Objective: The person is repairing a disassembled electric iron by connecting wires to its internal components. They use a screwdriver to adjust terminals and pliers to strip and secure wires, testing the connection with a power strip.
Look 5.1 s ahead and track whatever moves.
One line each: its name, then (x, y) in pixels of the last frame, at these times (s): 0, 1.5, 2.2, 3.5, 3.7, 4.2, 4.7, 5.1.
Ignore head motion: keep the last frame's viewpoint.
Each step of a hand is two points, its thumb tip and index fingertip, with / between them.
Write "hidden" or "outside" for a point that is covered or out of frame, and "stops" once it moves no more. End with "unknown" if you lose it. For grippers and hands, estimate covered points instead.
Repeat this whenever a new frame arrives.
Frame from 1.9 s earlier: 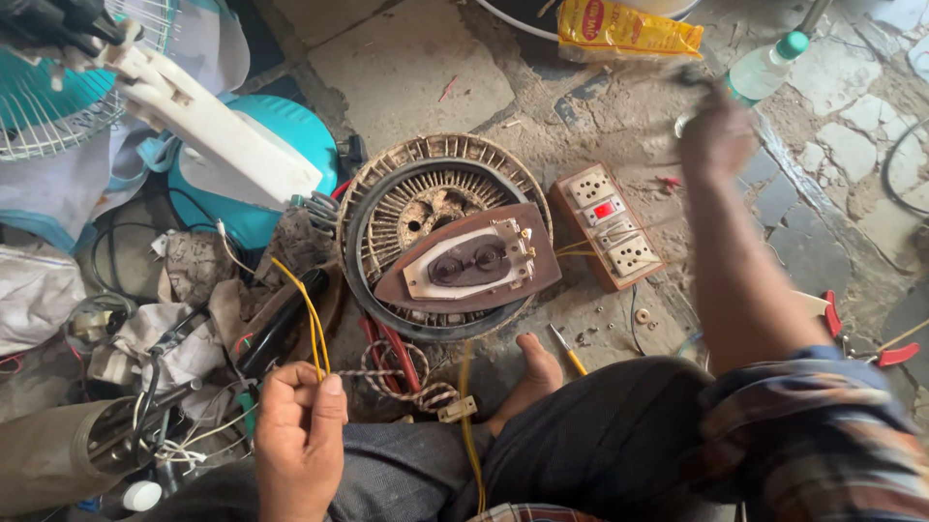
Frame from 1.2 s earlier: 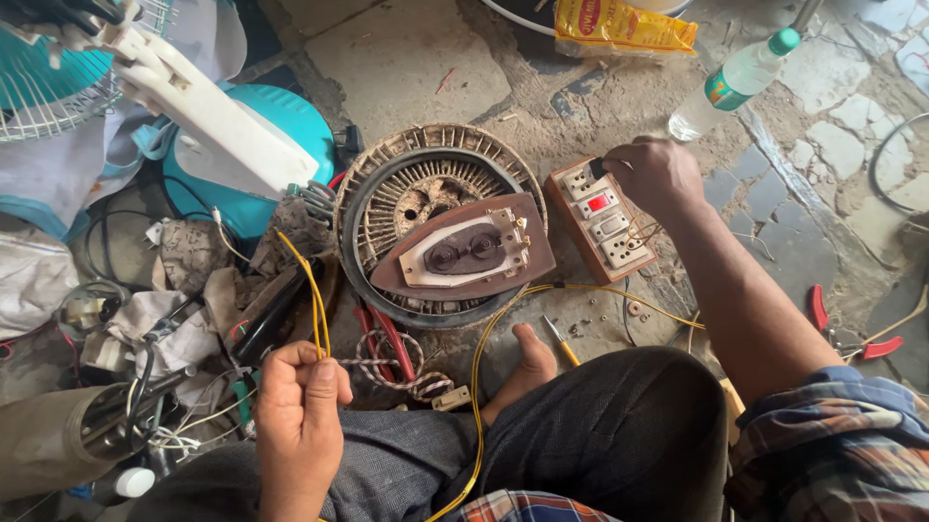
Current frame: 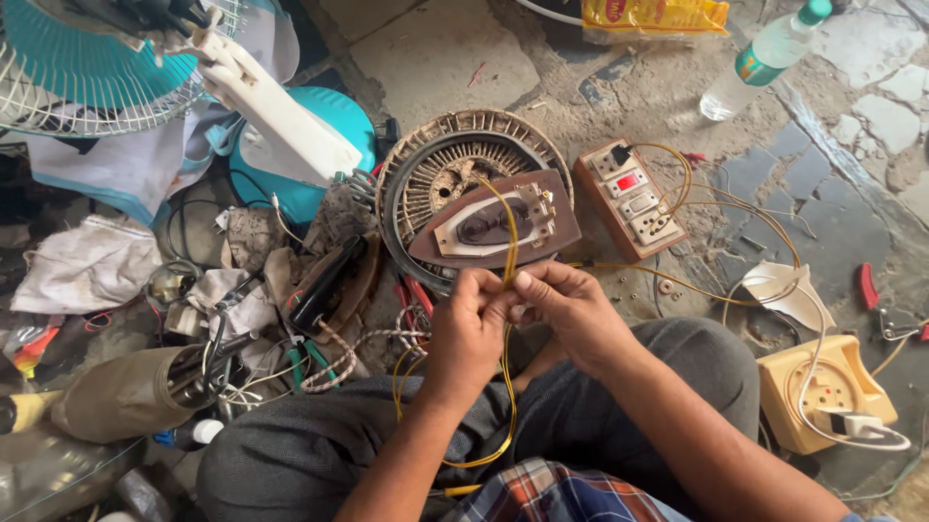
yellow test wires with black plug: (508, 290) (507, 355) (508, 355) (508, 351) (508, 348) (501, 366) (380, 386) (422, 419)
left hand: (512, 287)/(497, 285) (491, 221)/(491, 223) (487, 223)/(486, 227) (483, 229)/(483, 230) (480, 218)/(477, 220) (464, 265)/(481, 267) (285, 272)/(300, 272) (353, 246)/(351, 228)
right hand: (522, 276)/(509, 283) (627, 231)/(630, 249) (627, 234)/(629, 249) (613, 225)/(615, 239) (636, 220)/(632, 233) (492, 299)/(506, 303) (611, 163)/(638, 143) (632, 135)/(651, 144)

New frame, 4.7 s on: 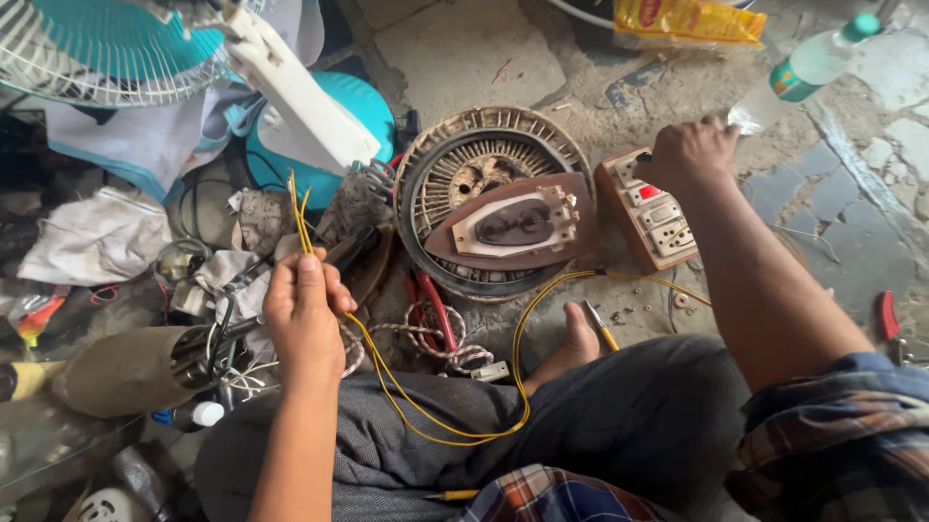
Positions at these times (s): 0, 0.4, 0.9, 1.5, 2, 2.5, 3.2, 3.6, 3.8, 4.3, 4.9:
yellow test wires with black plug: (385, 380) (422, 397) (425, 403) (448, 391) (432, 402) (408, 410) (505, 464) stops
red-handled combination pliers: (427, 307) (427, 307) (427, 307) (438, 299) (443, 329) (441, 327) (565, 351) (625, 327) (628, 335) (613, 348) (761, 282)
left hand: (309, 258)/(323, 259) (377, 238)/(377, 220) (386, 256)/(356, 214) (425, 274)/(412, 266) (390, 267)/(392, 276) (363, 279)/(350, 263) (458, 286)/(422, 243) (444, 286)/(415, 252) (458, 302)/(430, 258) (481, 307)/(453, 263) (472, 304)/(453, 270)
right hand: (639, 177)/(667, 159) (660, 150)/(679, 161) (605, 279)/(594, 273) (451, 313)/(455, 313) (446, 344)/(462, 330) (463, 372)/(477, 359) (571, 383)/(560, 335) (606, 328)/(613, 309) (610, 330)/(606, 308) (590, 339)/(594, 327) (710, 310)/(717, 293)

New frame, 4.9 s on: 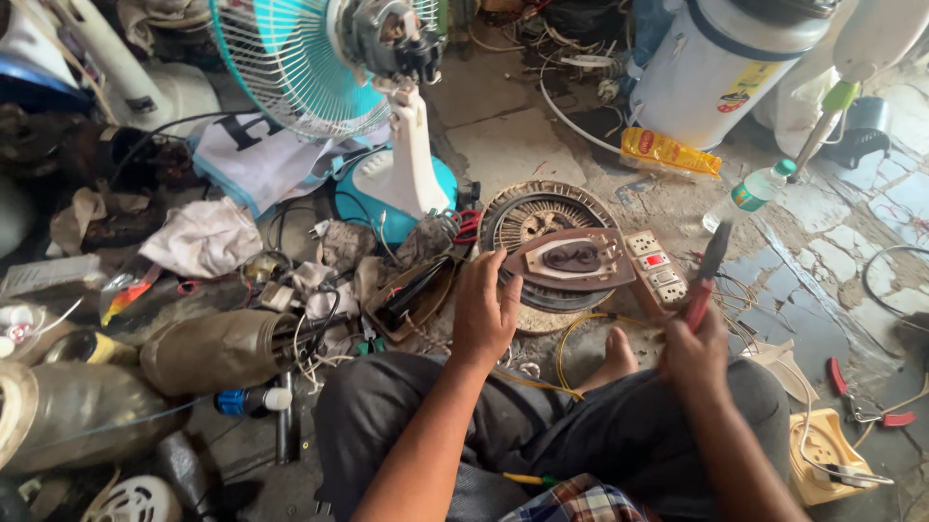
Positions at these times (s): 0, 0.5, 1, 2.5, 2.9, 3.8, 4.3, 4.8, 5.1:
brown iron soleplate: (572, 258) (572, 258) (572, 258) (547, 250) (549, 249) (546, 234) stops
red-handled combination pliers: (703, 287) (695, 269) (727, 286) (522, 281) (526, 285) (523, 269) (535, 266) (541, 261) (587, 259)
left hand: (518, 279)/(505, 256) (602, 253)/(657, 215) outside (506, 270)/(499, 224) (508, 272)/(503, 223) (520, 277)/(508, 195) (524, 277)/(510, 197) (527, 281)/(513, 196) (532, 280)/(514, 193)
right hand: (668, 318)/(672, 307) (672, 303)/(679, 286) (691, 319)/(700, 311) (511, 328)/(474, 327) (521, 337)/(492, 344) (517, 323)/(485, 329) (548, 324)/(510, 336) (570, 331)/(529, 334) (589, 332)/(575, 315)

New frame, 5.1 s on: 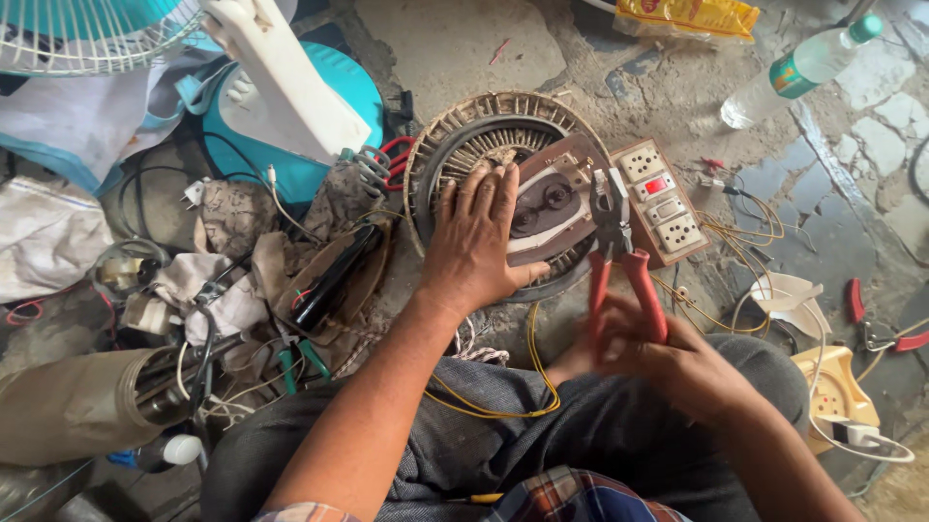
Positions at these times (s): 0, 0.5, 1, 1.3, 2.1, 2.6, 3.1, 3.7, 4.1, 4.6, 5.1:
brown iron soleplate: (549, 200) (555, 202) (558, 204) (561, 202) (564, 208) (560, 200) (569, 202) (577, 199) (586, 198) (583, 198) (574, 202)
red-handled combination pliers: (618, 258) (611, 237) (616, 241) (619, 242) (616, 249) (631, 226) (668, 208) (665, 161) (677, 170) (635, 169) (681, 164)
left hand: (540, 273)/(506, 160) (553, 269)/(509, 160) (555, 268)/(512, 159) (556, 269)/(514, 161) (550, 276)/(521, 160) (551, 271)/(518, 153) (561, 268)/(526, 150) (579, 266)/(540, 147) (585, 270)/(546, 147) (582, 270)/(545, 149) (585, 258)/(542, 152)
right hand: (619, 343)/(597, 309) (602, 300)/(674, 231) (610, 304)/(685, 244) (611, 305)/(685, 241) (617, 296)/(634, 240) (658, 273)/(667, 203) (766, 239)/(751, 206) (793, 165)/(770, 114) (801, 190)/(784, 144) (701, 158)/(657, 87) (821, 197)/(760, 133)

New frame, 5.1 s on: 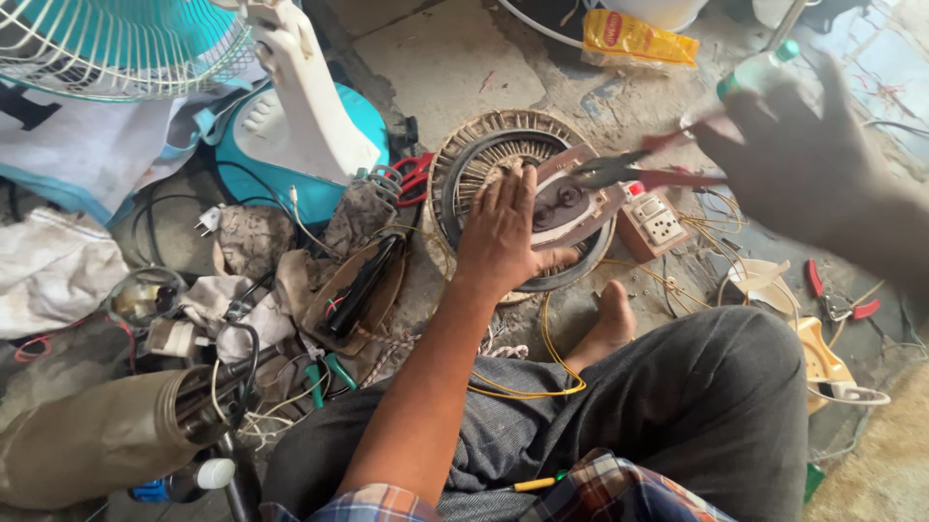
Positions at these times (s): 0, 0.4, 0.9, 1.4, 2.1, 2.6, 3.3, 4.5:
brown iron soleplate: (559, 203) (548, 204) (547, 206) (537, 207) (535, 203) (534, 205) (530, 206) (525, 203)
red-handled combination pliers: (643, 164) (570, 441) (569, 426) stops
left hand: (572, 251)/(529, 162) (557, 214)/(555, 199) (551, 206)/(539, 199) (552, 202)/(546, 193) (555, 205)/(543, 193) (554, 204)/(544, 192) (525, 176)/(516, 174) (517, 215)/(500, 213)
right hand: (753, 182)/(701, 136) (617, 455)/(617, 422) (616, 200)/(612, 189) (581, 197)/(570, 173) (576, 192)/(567, 174) (574, 194)/(567, 175) (576, 192)/(570, 169) (592, 168)/(581, 173)

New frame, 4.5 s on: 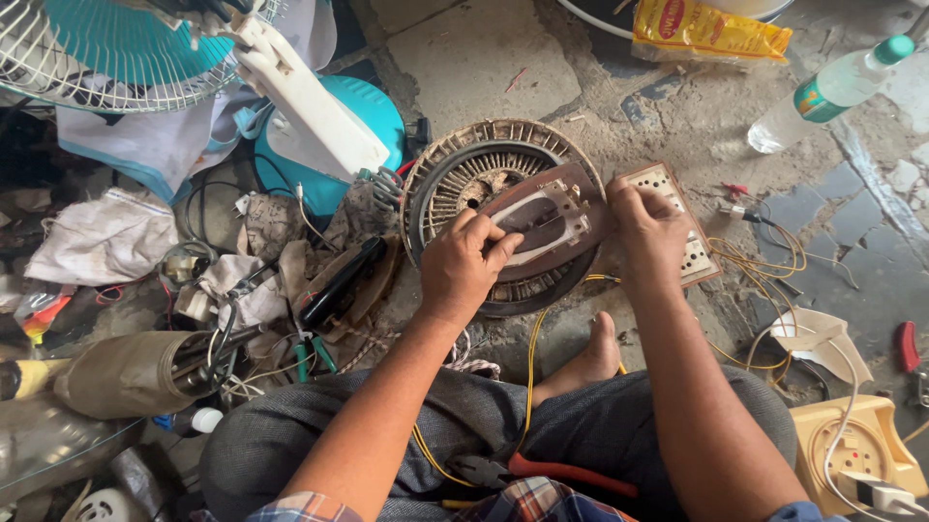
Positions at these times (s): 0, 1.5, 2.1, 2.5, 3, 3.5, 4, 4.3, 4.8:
left hand: (517, 237)/(499, 234) (515, 241)/(501, 231) (517, 242)/(506, 230) (518, 242)/(501, 231) (521, 241)/(499, 231) (501, 240)/(493, 213) (505, 257)/(507, 225) (505, 259)/(504, 225) (451, 227)/(469, 216)
right hand: (623, 184)/(613, 187) (611, 183)/(609, 185) (608, 185)/(607, 184) (607, 184)/(605, 185) (606, 183)/(606, 184) (610, 181)/(608, 181) (610, 181)/(609, 181) (610, 182)/(609, 182) (544, 228)/(557, 201)

